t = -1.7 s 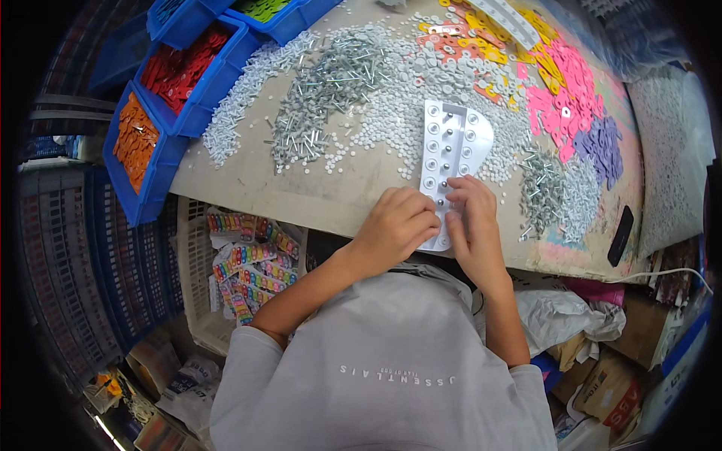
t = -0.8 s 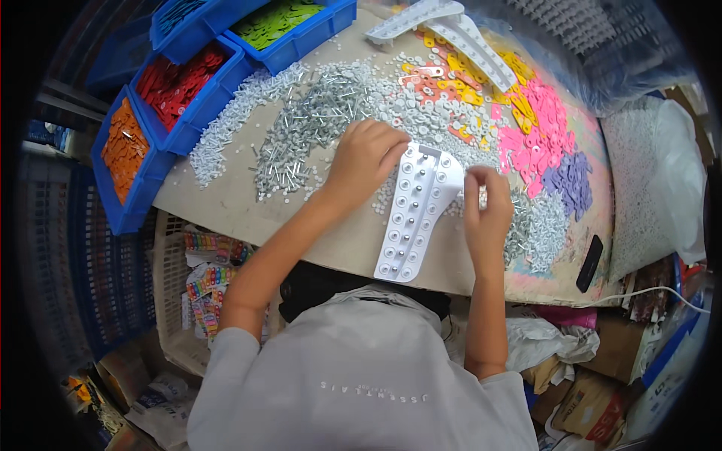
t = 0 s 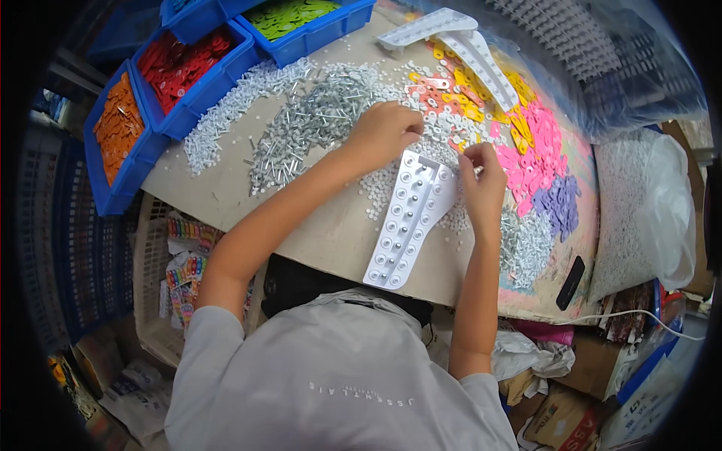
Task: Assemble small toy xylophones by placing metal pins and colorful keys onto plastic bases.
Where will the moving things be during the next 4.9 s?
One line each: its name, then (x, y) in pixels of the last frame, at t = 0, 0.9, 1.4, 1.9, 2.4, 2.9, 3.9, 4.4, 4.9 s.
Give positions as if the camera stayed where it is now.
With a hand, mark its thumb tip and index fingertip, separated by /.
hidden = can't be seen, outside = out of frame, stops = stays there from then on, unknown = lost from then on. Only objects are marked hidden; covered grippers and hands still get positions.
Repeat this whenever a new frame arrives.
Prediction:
left hand: (415, 142)/(415, 136) (410, 166)/(408, 158) (411, 165)/(409, 159) (410, 167)/(407, 160) (409, 165)/(406, 158) (392, 133)/(387, 130) (408, 168)/(409, 163) (407, 179)/(407, 175) (405, 185)/(402, 178)
right hand: (461, 159)/(465, 156) (446, 175)/(450, 173) (445, 176)/(449, 176) (444, 177)/(446, 174) (444, 178)/(447, 175) (453, 179)/(455, 178) (490, 155)/(492, 153) (454, 188)/(457, 185) (440, 192)/(442, 187)

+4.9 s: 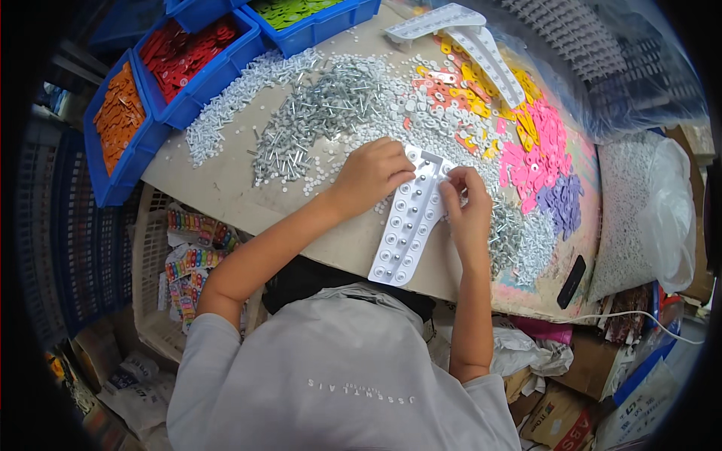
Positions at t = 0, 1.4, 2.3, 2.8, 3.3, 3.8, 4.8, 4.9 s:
left hand: (411, 178)/(408, 172) (401, 182)/(404, 178) (405, 192)/(399, 186) (411, 118)/(409, 114) (409, 120)/(403, 117) (399, 212)/(400, 207) stops
right hand: (445, 187)/(448, 182) (501, 147)/(506, 149) (437, 204)/(442, 198) (441, 205)/(444, 201) (503, 151)/(504, 149) (482, 177)/(485, 175) (433, 218)/(437, 213) (431, 219)/(435, 215)

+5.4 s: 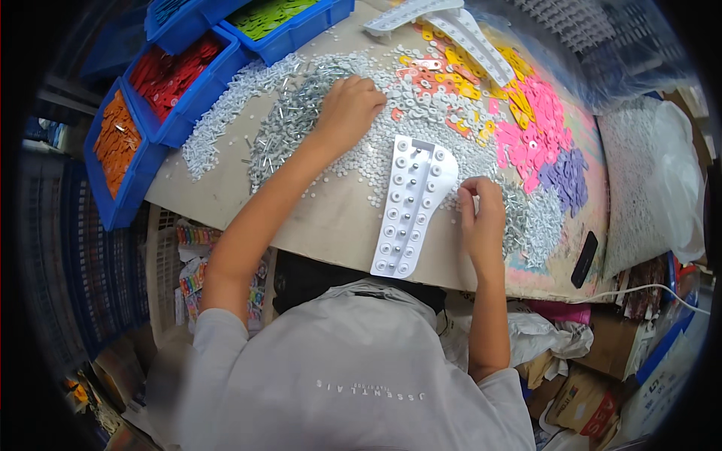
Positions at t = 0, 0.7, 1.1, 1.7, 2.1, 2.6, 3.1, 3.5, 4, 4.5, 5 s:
left hand: (381, 106)/(381, 103) (375, 112)/(374, 106) (393, 212)/(397, 205) (392, 218)/(395, 210) (394, 220)/(395, 215) (398, 206)/(397, 203) (378, 110)/(383, 105) (369, 118)/(373, 109) (366, 185)/(367, 179) (391, 233)/(390, 226) (379, 136)/(379, 130)
right hand: (463, 193)/(466, 191) (479, 127)/(484, 125) (446, 208)/(446, 201) (422, 224)/(427, 219) (445, 202)/(448, 199) (473, 122)/(476, 121) (457, 197)/(459, 193) (424, 242)/(425, 236) (419, 237)/(424, 233) stops

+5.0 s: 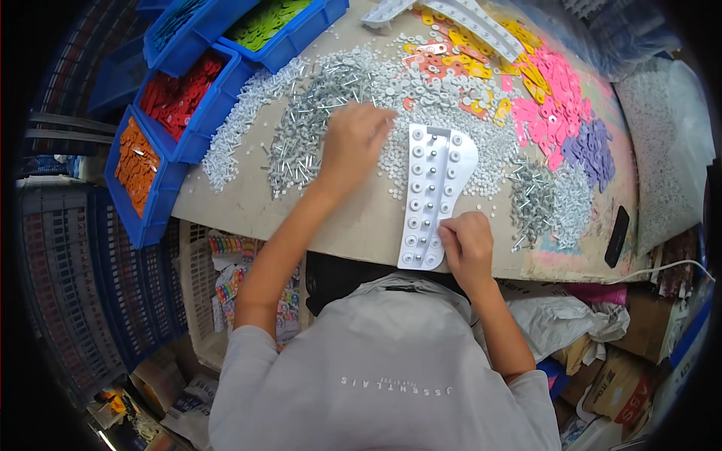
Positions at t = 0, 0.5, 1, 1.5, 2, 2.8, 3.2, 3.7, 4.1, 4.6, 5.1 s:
left hand: (392, 128)/(390, 122) (390, 97)/(386, 93) (409, 210)/(411, 203) (411, 245)/(413, 239) (411, 246)/(410, 240) (392, 95)/(391, 92) (402, 185)/(402, 177) (408, 264)/(410, 258) stops
right hand: (443, 227)/(448, 225) (496, 111)/(497, 107) (487, 103)/(486, 102) (448, 243)/(446, 236) (438, 249)/(441, 240) (500, 146)/(501, 142) (490, 98)/(494, 95) (444, 252)/(446, 246) (435, 263)/(439, 260) stops

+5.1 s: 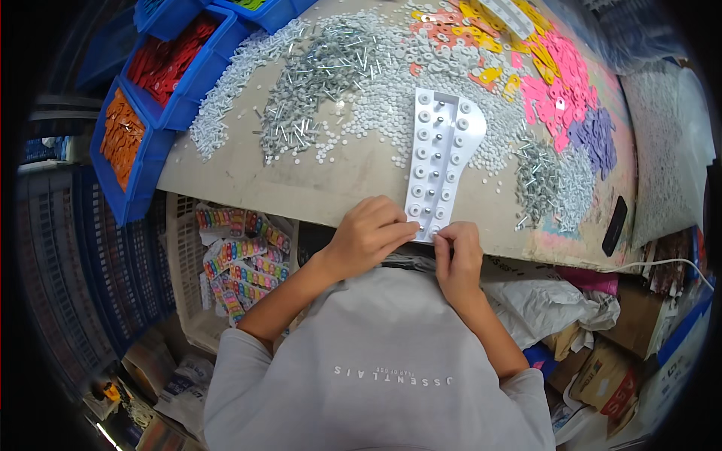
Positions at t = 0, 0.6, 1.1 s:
left hand: (410, 237)/(413, 228) (410, 236)/(414, 226) (392, 202)/(391, 196)
right hand: (438, 235)/(443, 235) (439, 236)/(439, 228) (477, 208)/(479, 201)

